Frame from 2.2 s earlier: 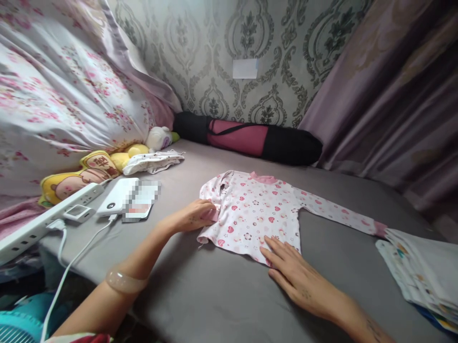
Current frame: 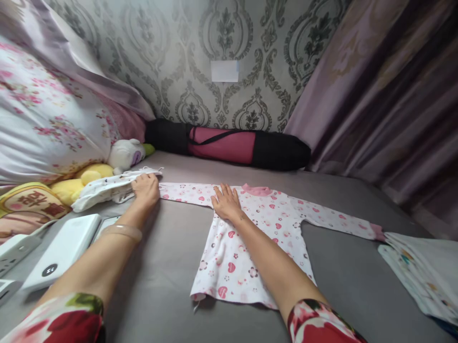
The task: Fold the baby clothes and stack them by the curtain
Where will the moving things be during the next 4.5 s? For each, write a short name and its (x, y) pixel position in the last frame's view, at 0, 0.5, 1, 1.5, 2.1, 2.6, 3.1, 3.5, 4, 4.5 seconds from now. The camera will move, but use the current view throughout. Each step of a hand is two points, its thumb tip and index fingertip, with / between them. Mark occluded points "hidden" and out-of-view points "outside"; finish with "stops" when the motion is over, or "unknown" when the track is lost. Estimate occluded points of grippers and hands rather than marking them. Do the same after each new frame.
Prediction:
right hand: (212, 196)/(216, 187) (248, 228)/(250, 210) (263, 201)/(262, 191) (266, 205)/(264, 193) (282, 281)/(271, 251) (301, 326)/(280, 293) (304, 327)/(282, 300) (239, 263)/(234, 239) (215, 209)/(214, 210) (213, 199)/(211, 198)

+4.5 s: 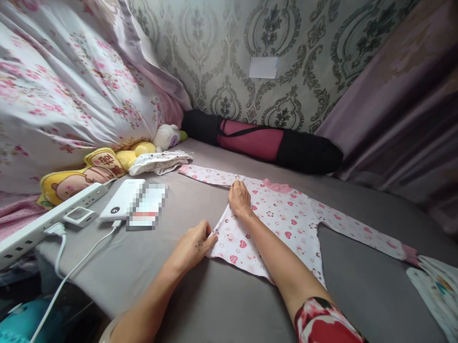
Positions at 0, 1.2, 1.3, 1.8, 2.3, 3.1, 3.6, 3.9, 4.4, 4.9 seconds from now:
pink patterned long-sleeve baby shirt: (270, 227) (271, 230) (271, 231) (275, 235) (276, 232) stops
left hand: (215, 235)/(210, 239) (217, 241)/(207, 244) (217, 241)/(207, 243) (218, 243)/(206, 243) (261, 226)/(260, 217) (270, 281)/(272, 248) (239, 240)/(239, 219) (236, 240)/(237, 219) (260, 237)/(257, 223) (275, 235)/(268, 224)
right hand: (235, 186)/(233, 185) (233, 204)/(238, 193) (232, 213)/(236, 199) (226, 290)/(221, 254) (289, 211)/(289, 202) (272, 272)/(269, 242) (292, 267)/(292, 243) (307, 272)/(310, 248) (361, 234)/(351, 231) (385, 241)/(389, 238)

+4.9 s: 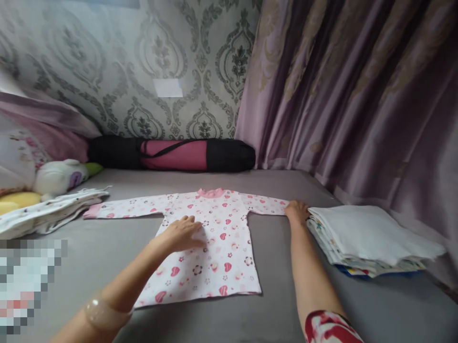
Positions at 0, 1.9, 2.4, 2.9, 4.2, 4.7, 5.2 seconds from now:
left hand: (205, 242)/(202, 234) (239, 200)/(235, 192) (185, 186)/(198, 192) (201, 200)/(205, 191) (179, 203)/(184, 197) (187, 205)/(191, 204) unknown
right hand: (291, 206)/(294, 203) (256, 177)/(258, 174) (228, 183)/(216, 185) (267, 176)/(256, 175) (230, 204)/(235, 194) (224, 200)/(232, 192) (217, 199)/(224, 190)

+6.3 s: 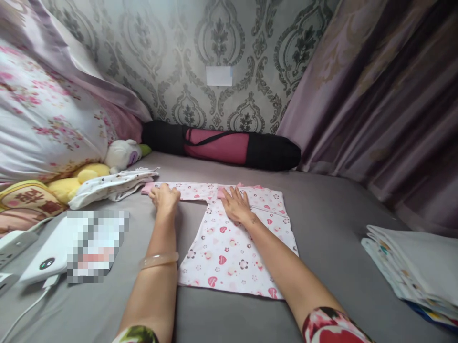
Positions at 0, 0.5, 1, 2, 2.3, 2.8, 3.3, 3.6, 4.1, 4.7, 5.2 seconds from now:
left hand: (175, 188)/(168, 188) (158, 190)/(145, 191) (160, 194)/(149, 190) unknown
right hand: (222, 198)/(224, 189) (213, 196)/(219, 186) (216, 192)/(215, 188) (205, 199)/(212, 188) (201, 203)/(211, 187) (249, 186)/(242, 188) (269, 188)/(258, 190) (267, 191)/(268, 186) (274, 199)/(274, 191) (258, 200)/(257, 189) (260, 200)/(260, 191)

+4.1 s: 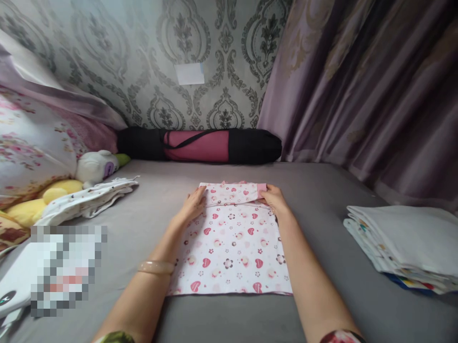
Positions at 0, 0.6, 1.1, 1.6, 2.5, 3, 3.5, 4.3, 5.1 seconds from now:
left hand: (205, 199)/(207, 188) (217, 199)/(217, 189) (215, 198)/(215, 191) (213, 198)/(209, 189) (228, 196)/(227, 187) (218, 197)/(215, 188) (227, 202)/(223, 191) (207, 246)/(210, 226) unknown
right hand: (257, 193)/(258, 185) (241, 196)/(241, 185) (243, 195)/(244, 187) (252, 194)/(258, 187) (234, 195)/(232, 186) (245, 195)/(246, 185) (232, 203)/(230, 192) (252, 253)/(245, 232) (293, 299)/(274, 292)

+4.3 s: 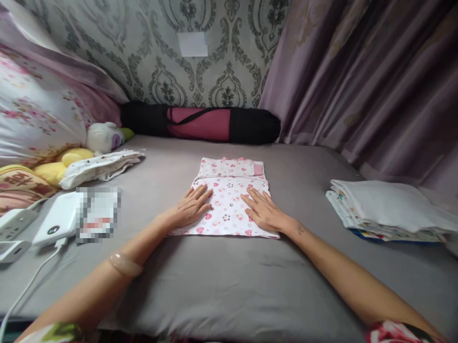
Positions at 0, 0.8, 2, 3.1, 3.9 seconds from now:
pink patterned long-sleeve baby shirt: (229, 194) (229, 195) (228, 184) (232, 173) (232, 174)
right hand: (247, 211)/(242, 196) (276, 238)/(262, 235) (273, 188)/(269, 189) (262, 159)/(264, 163) (263, 161)/(264, 165)

